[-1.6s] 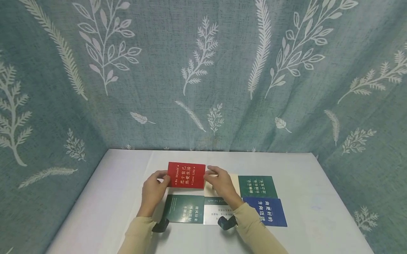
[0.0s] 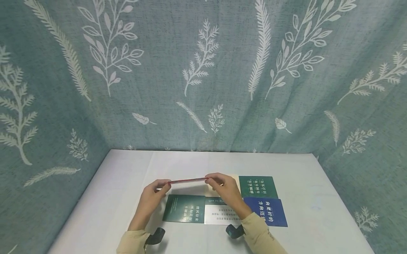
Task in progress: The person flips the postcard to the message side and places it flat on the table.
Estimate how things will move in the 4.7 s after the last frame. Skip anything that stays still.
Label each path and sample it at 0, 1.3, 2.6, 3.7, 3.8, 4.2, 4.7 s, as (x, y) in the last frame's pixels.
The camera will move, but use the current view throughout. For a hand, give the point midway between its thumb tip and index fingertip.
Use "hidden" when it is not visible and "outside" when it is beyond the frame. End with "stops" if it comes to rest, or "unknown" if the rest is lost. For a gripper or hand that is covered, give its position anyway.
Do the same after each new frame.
left hand: (165, 182) (170, 183) (168, 180) (170, 185) (170, 185) (170, 182) (181, 180)
right hand: (201, 178) (204, 180) (199, 181) (199, 184) (200, 184) (202, 182) (216, 177)

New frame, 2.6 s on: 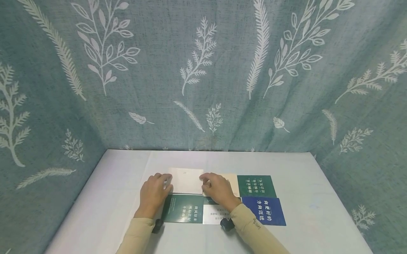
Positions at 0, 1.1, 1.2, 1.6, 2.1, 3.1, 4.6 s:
cream calligraphy postcard with white back: (232, 182) (232, 182) (232, 182) (232, 182) (232, 182) (223, 184) (225, 178)
left hand: (166, 180) (168, 185) (168, 185) (167, 182) (179, 180) (198, 178) (200, 170)
right hand: (197, 181) (197, 184) (198, 184) (200, 182) (215, 177) (228, 180) (229, 172)

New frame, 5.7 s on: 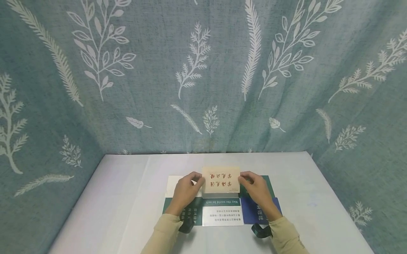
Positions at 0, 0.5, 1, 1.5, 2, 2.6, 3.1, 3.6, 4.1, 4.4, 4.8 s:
right hand: (233, 175) (233, 177) (233, 178) (233, 180) (234, 181) (232, 185) (232, 182) (230, 181) (230, 183) stops

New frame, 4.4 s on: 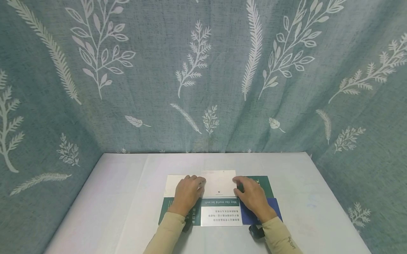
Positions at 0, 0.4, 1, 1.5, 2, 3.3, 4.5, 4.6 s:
dark green postcard with white back: (194, 212) (194, 212) (194, 212) (194, 212) (194, 212) (194, 212) (184, 214) (184, 214)
left hand: (199, 183) (199, 183) (200, 184) (199, 184) (189, 180) (161, 205) stops
right hand: (229, 184) (228, 184) (229, 185) (228, 185) (229, 182) (203, 196) (192, 208) (192, 208)

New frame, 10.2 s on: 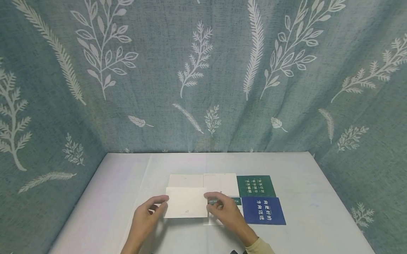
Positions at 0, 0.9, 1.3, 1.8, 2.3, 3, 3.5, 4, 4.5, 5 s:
dark green postcard with white back: (186, 202) (183, 212) (183, 212) (183, 211) (183, 210) (168, 206) stops
left hand: (162, 199) (162, 210) (162, 210) (163, 209) (163, 208) (167, 204) (186, 203) (194, 203) (202, 203) (202, 203)
right hand: (201, 200) (197, 208) (196, 207) (195, 208) (195, 207) (201, 203) (212, 199) (224, 199) (231, 201) (231, 204)

